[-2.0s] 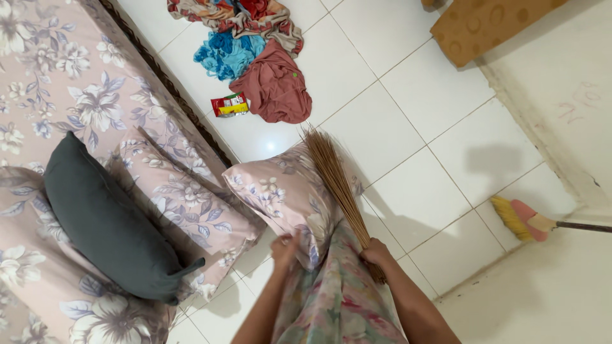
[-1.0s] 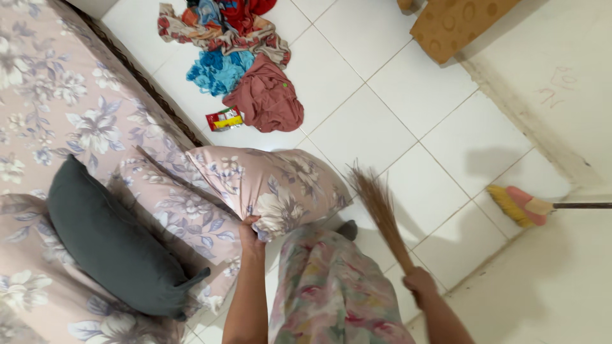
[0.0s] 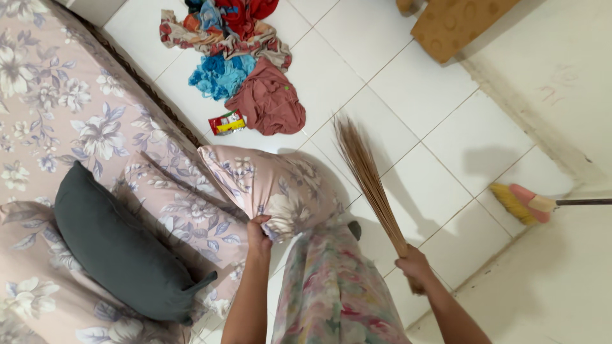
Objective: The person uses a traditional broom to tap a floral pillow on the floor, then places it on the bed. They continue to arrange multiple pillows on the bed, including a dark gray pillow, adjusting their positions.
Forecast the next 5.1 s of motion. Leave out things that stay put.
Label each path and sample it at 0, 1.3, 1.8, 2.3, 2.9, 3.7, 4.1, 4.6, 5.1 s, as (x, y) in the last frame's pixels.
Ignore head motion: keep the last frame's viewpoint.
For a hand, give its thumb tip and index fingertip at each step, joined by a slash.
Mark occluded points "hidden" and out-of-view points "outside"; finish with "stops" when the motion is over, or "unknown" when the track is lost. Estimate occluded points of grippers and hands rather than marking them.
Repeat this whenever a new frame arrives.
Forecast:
traditional stick broom: (375, 196) (329, 63) (457, 22) (351, 17) (372, 134) (406, 179) (382, 159) (349, 139) (347, 92)
pink floral pillow: (273, 189) (274, 200) (330, 169) (277, 137) (195, 140) (140, 188) (129, 211) (148, 214) (173, 156)
left hand: (269, 214)/(271, 209) (303, 183)/(307, 182) (331, 207)/(270, 162) (231, 123)/(244, 138) (101, 190)/(125, 163) (64, 243)/(93, 196) (67, 259)/(96, 219) (86, 255)/(114, 225) (114, 186)/(136, 169)
right hand: (395, 261)/(401, 253) (328, 179)/(328, 175) (389, 118)/(391, 110) (342, 154)/(351, 129) (400, 198)/(400, 193) (425, 233)/(429, 233) (384, 213)/(386, 214) (356, 188)/(371, 163) (348, 116)/(349, 105)

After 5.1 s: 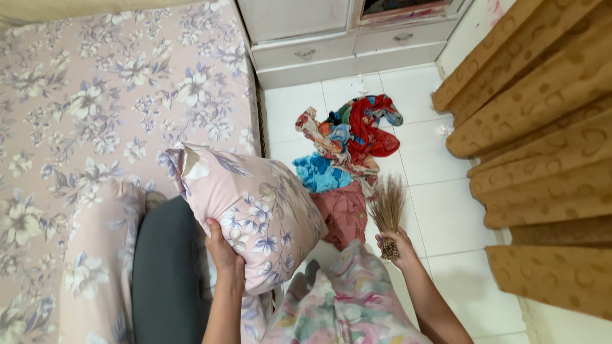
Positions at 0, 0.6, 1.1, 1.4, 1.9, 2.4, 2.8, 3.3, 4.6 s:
traditional stick broom: (387, 215) (383, 123) (336, 80) (320, 72) (303, 45) (312, 47) (315, 45) (311, 51) hidden
pink floral pillow: (253, 212) (269, 158) (250, 120) (227, 102) (213, 85) (218, 78) (210, 61) (199, 50) (159, 65)
left hand: (208, 218)/(222, 209) (233, 152)/(243, 150) (210, 112)/(218, 113) (189, 89)/(195, 92) (177, 72)/(183, 79) (181, 70)/(190, 80) (176, 56)/(183, 66) (164, 43)/(174, 52) (112, 46)/(95, 62)
right hand: (382, 233)/(385, 224) (393, 144)/(388, 136) (352, 91)/(345, 91) (329, 69)/(327, 75) (316, 20)/(317, 23) (309, 17)/(313, 18) (313, 13)/(326, 14) (308, 24)/(318, 38) (221, 46)/(227, 60)

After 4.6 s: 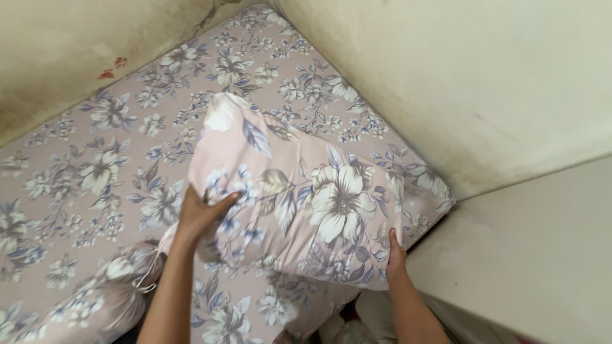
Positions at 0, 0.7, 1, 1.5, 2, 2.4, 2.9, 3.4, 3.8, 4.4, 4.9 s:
pink floral pillow: (296, 196) (364, 153) (374, 148) (382, 150) (397, 159) stops
left hand: (238, 198)/(211, 180) (332, 130)/(308, 108) (338, 146)/(319, 128) (349, 184)/(332, 177) (313, 216)/(293, 212) (281, 257)/(253, 254) outside outside outside outside outside
right hand: (393, 228)/(384, 233) (425, 200)/(416, 211) (423, 190)/(419, 197) (396, 201)/(405, 208) (379, 191)/(379, 192) (338, 199)/(357, 193) (277, 286)/(292, 255) outside/(239, 302) outside/(210, 315) outside (152, 329)/(162, 335)

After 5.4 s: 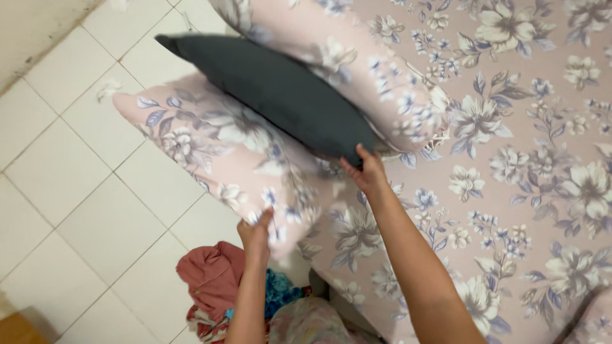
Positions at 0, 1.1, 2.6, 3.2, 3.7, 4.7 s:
pink floral pillow: (225, 153) (441, 316) (481, 256) (475, 258) (454, 255) outside
dark gray pillow: (277, 96) (225, 114) stops
left hand: (271, 212)/(267, 209) (382, 307)/(366, 268) (365, 240)/(363, 215) (403, 257)/(390, 225) (405, 251)/(398, 260) (561, 249)/(544, 217)
right hand: (359, 143)/(358, 142) (531, 334)/(538, 325) (516, 336)/outside (492, 297)/(542, 305) (503, 256)/(537, 240) outside

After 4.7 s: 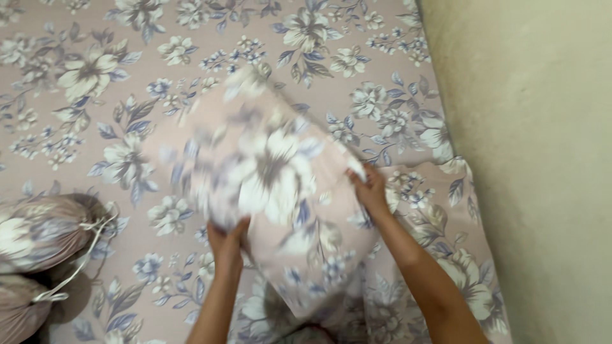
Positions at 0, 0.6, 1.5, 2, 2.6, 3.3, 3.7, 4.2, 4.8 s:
pink floral pillow: (268, 186) (364, 83) (382, 87) (395, 95) stops
left hand: (248, 220)/(223, 208) (367, 155)/(347, 121) (346, 166)/(322, 154) (292, 210)/(272, 203) (164, 336)/(128, 338) outside outside outside outside
right hand: (349, 172)/(351, 168) (413, 123)/(446, 110) (385, 138)/(384, 143) (329, 162)/(359, 165) (206, 241)/(249, 196) outside/(96, 310) outside outside outside

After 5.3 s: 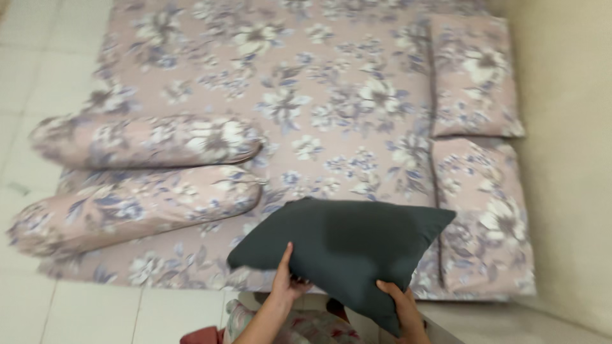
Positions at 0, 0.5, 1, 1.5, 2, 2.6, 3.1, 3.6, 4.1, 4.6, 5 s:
dark gray pillow: (344, 250) (371, 223) (362, 224) (451, 139) (499, 95) (487, 109) (502, 119) (502, 119) (502, 119) hidden hidden
left hand: (288, 244)/(302, 256) (370, 260)/(362, 270) (371, 247)/(351, 244) (453, 157)/(444, 137) (475, 115)/(467, 100) (464, 169)/(459, 157) (416, 179)/(401, 170) (343, 245)/(332, 245) (270, 243)/(269, 245) (167, 273)/(173, 277) (223, 218)/(204, 199)
right hand: (381, 280)/(383, 271) (372, 280)/(382, 282) (426, 256)/(429, 258) (527, 179)/(530, 172) (567, 119)/(584, 112) (497, 146)/(536, 143) (475, 175)/(484, 181) (455, 193)/(453, 190) (350, 174)/(353, 170) (249, 166)/(274, 150) (252, 144)/(257, 108)

